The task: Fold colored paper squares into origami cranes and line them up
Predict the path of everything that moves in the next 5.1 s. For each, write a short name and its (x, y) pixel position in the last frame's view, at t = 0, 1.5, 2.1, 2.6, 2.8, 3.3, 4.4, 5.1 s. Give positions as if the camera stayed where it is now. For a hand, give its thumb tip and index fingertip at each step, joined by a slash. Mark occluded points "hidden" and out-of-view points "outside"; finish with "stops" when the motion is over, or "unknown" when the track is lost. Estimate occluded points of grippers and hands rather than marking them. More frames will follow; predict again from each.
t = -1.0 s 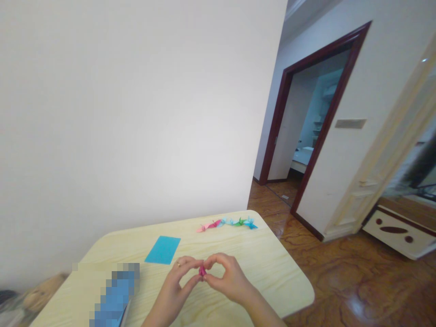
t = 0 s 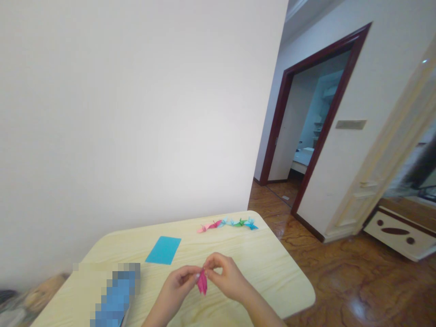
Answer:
magenta origami crane: (202, 282) (205, 279) (202, 271) (203, 279) (206, 277) (197, 268) stops
left hand: (202, 275)/(203, 275) (203, 276)/(202, 280) (200, 268)/(199, 273) (199, 274)/(203, 272) (198, 278)/(205, 267) (197, 268)/(201, 272) stops
right hand: (205, 272)/(205, 270) (205, 271)/(202, 274) (204, 263)/(205, 259) (201, 270)/(206, 265) (204, 267)/(208, 263) (203, 269)/(204, 265) (199, 263)/(201, 262) (197, 263)/(200, 263)

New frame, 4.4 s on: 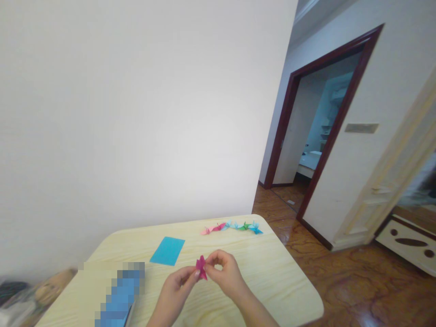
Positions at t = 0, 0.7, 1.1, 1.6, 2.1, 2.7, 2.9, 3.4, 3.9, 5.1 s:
magenta origami crane: (202, 268) (200, 269) (203, 266) (200, 270) (202, 276) (202, 278) (200, 275) (195, 286) (196, 290) (198, 290)
left hand: (202, 271)/(206, 274) (203, 269)/(202, 280) (206, 268)/(205, 277) (203, 273)/(204, 280) (207, 275)/(204, 283) (203, 277)/(203, 284) (203, 274)/(202, 282) (200, 272)/(201, 280) (201, 275)/(200, 287) (200, 274)/(199, 286)
right hand: (203, 266)/(205, 265) (201, 265)/(204, 266) (206, 263)/(208, 265) (205, 270)/(204, 273) (207, 275)/(208, 283) (205, 275)/(205, 279) (204, 274)/(204, 278) (206, 271)/(202, 268) (206, 276)/(201, 276) (206, 274)/(200, 278)

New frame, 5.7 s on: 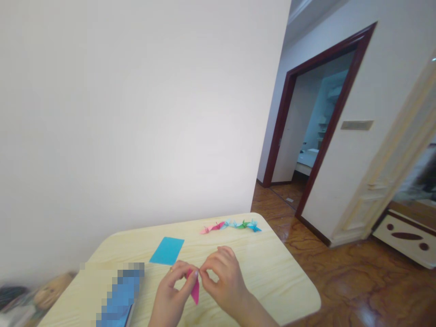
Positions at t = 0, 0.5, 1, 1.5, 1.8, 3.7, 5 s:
magenta origami crane: (196, 290) (196, 273) (199, 269) (204, 265) (204, 258) (245, 229) (245, 230)
blue paper square: (167, 251) (167, 251) (167, 251) (167, 251) (167, 251) (167, 251) (190, 274)
left hand: (198, 272)/(198, 283) (193, 272)/(188, 276) (197, 274)/(197, 280) (198, 268)/(197, 278) (201, 262)/(198, 273) (214, 258)/(215, 257) (189, 288)/(194, 283)
right hand: (204, 268)/(203, 275) (210, 262)/(208, 267) (204, 262)/(203, 276) (211, 258)/(210, 266) (217, 261)/(218, 265) (247, 234)/(248, 237) (206, 277)/(202, 278)

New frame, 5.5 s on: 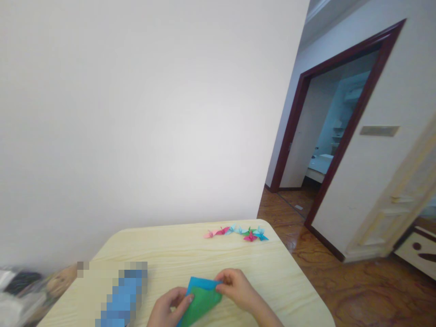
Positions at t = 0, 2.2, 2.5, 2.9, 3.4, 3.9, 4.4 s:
blue paper square: (202, 284) (213, 284) (210, 285) (210, 284) (206, 288) (206, 290) (205, 300)
green paper square: (200, 304) (163, 275) stops
right hand: (216, 289)/(214, 285) (222, 295)/(220, 298) (219, 285)/(217, 288) (216, 283)/(215, 276) (213, 291)/(212, 283) (210, 305)/(212, 292) (220, 317)/(211, 309)

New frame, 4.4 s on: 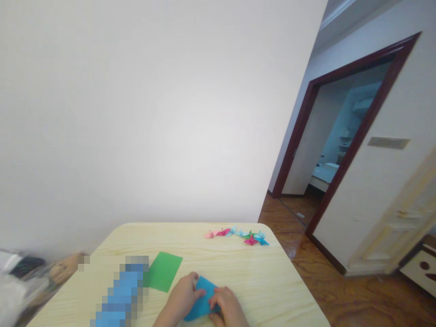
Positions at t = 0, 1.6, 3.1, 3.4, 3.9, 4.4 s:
blue paper square: (202, 299) (209, 292) (209, 281) stops
left hand: (199, 291)/(199, 280) (205, 283)/(207, 285) unknown
right hand: (216, 317)/(208, 308) (216, 286)/(214, 285) (221, 279)/(225, 261) (219, 273)/(221, 277) (222, 270)/(224, 280) (226, 269)/(223, 276)

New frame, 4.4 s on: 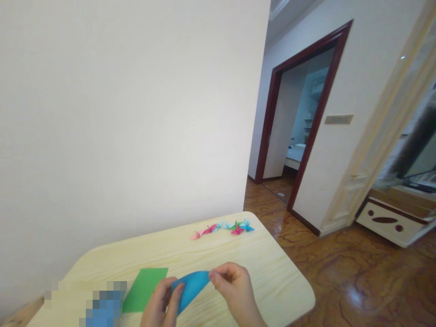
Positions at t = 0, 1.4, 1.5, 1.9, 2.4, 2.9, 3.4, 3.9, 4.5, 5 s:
blue paper square: (191, 286) (189, 283) (186, 278) (173, 272) (197, 276) (201, 284) (198, 279) (196, 279) (200, 266) (204, 267)
left hand: (186, 285)/(182, 283) (193, 264)/(191, 274) (189, 260)/(188, 269) (174, 257)/(175, 262) (193, 275)/(191, 271) (189, 272)/(189, 272) (187, 268)/(197, 270) (196, 273)/(198, 269) (196, 283)/(195, 281) (195, 284)/(191, 276)
right hand: (209, 271)/(210, 277) (197, 291)/(198, 303) (196, 301)/(196, 306) (210, 312)/(208, 316) (198, 276)/(203, 275) (206, 272)/(207, 276) (209, 272)/(202, 276) (204, 273)/(202, 268) (203, 267)/(203, 269) (209, 266)/(209, 268)

